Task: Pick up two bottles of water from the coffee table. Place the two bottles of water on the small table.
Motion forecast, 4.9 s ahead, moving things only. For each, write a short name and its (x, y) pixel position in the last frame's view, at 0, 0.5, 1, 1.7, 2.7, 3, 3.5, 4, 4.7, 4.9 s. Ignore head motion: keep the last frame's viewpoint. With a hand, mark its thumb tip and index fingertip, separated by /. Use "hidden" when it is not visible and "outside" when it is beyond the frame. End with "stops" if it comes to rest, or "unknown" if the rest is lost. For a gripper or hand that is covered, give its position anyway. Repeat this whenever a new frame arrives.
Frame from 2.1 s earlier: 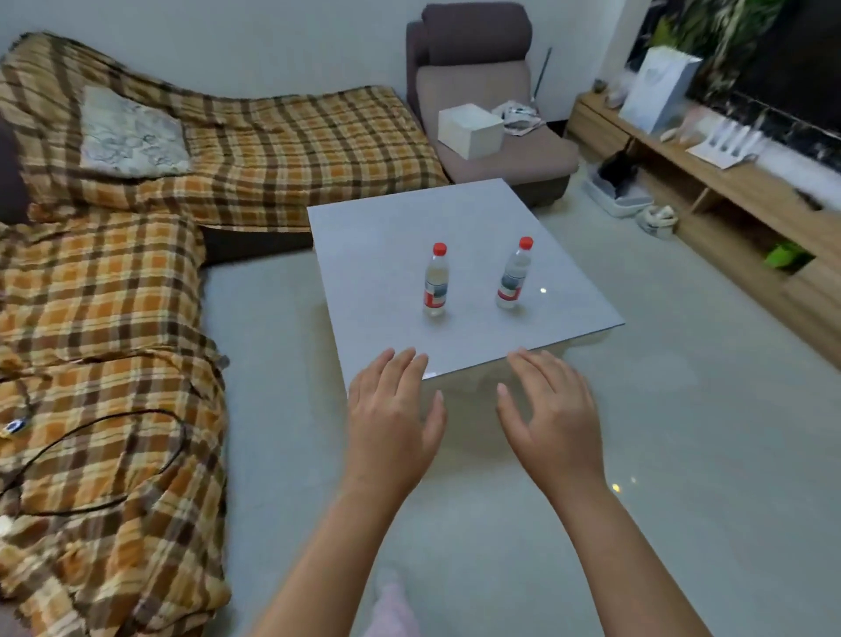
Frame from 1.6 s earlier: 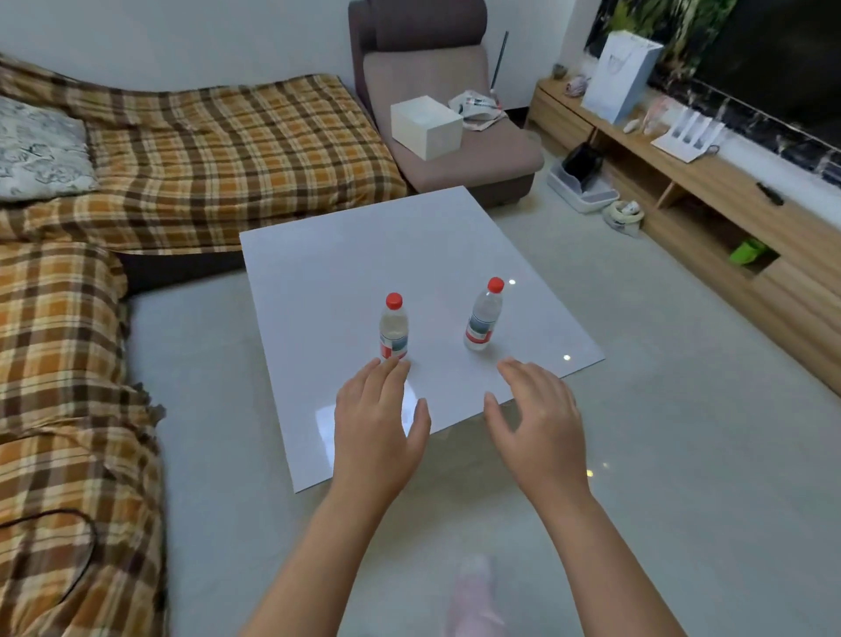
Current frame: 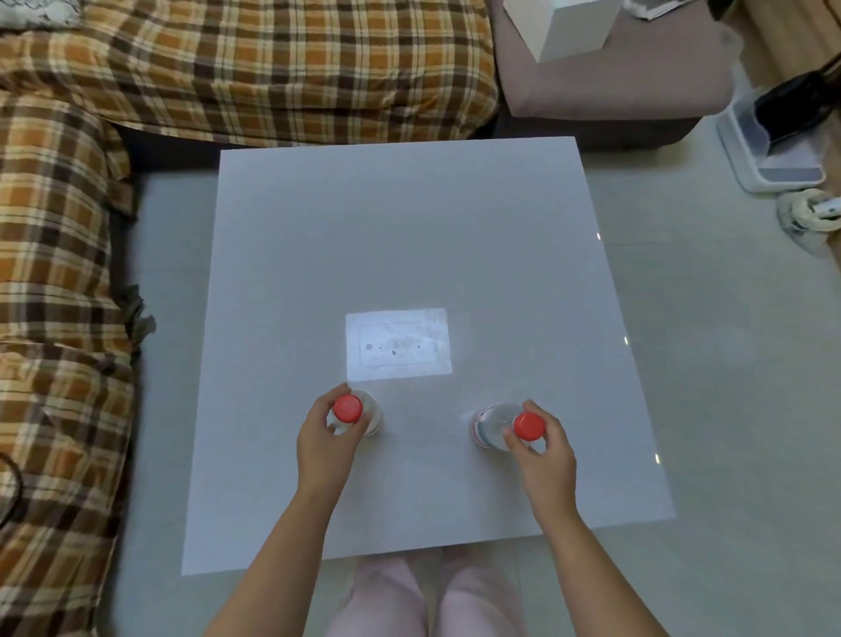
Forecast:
red-capped water bottle: (355, 414) (366, 417) (380, 455) outside hidden hidden hidden hidden outside outside
red-capped water bottle: (505, 427) (500, 433) (477, 442) outside hidden hidden hidden hidden outside outside
left hand: (369, 415)/(351, 385) (375, 416)/(357, 388) (391, 461)/(366, 428) outside unknown
right hand: (503, 429)/(521, 403) (500, 436)/(515, 407) (476, 449)/(487, 409) outside unknown

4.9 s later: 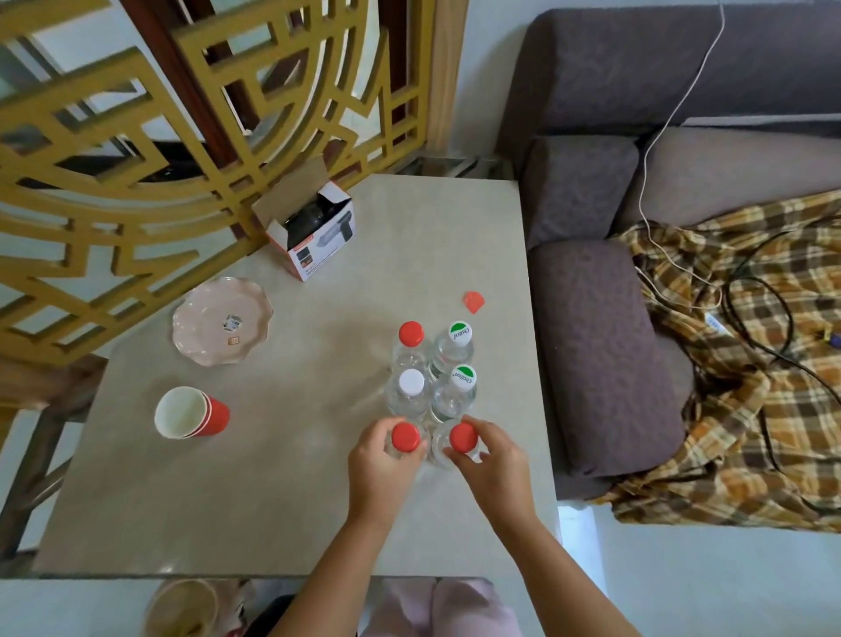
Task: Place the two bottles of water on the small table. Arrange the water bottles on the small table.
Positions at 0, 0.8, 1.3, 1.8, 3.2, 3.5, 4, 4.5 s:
left hand: (427, 444)/(411, 424) (429, 451)/(413, 424) (429, 450)/(414, 428) (424, 456)/(417, 427) (420, 402)/(401, 372) (416, 391)/(401, 371) stops
right hand: (445, 451)/(456, 420) (447, 447)/(458, 417) (452, 448)/(462, 419) (449, 447)/(454, 417) (445, 386)/(461, 358) (450, 388)/(460, 365) stops

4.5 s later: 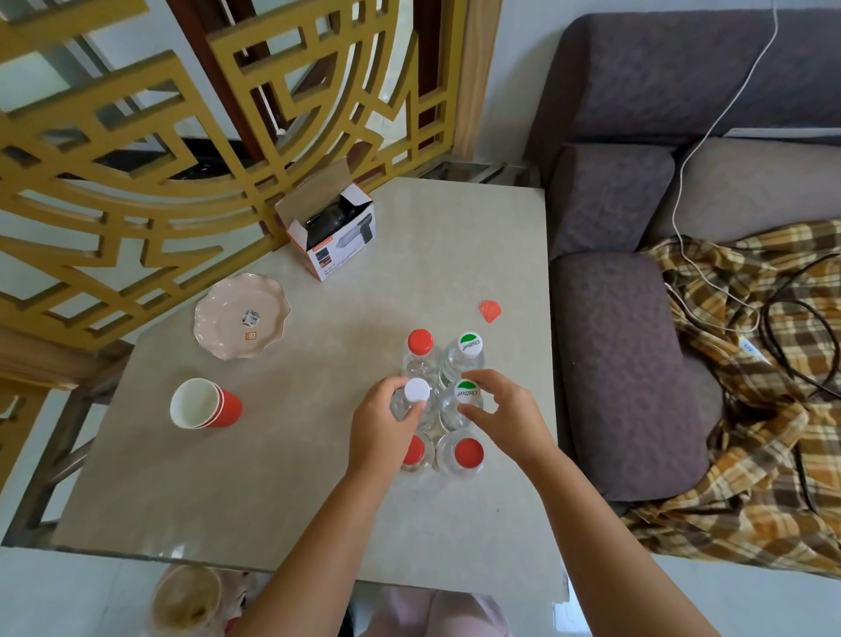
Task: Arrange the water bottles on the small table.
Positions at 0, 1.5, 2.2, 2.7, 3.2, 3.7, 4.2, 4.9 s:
right hand: (458, 406)/(462, 375) (458, 358)/(462, 335) (462, 338)/(475, 318) (462, 353)/(466, 331) (448, 345)/(474, 324) (451, 355)/(464, 333) (453, 356)/(462, 322) (456, 354)/(466, 332)

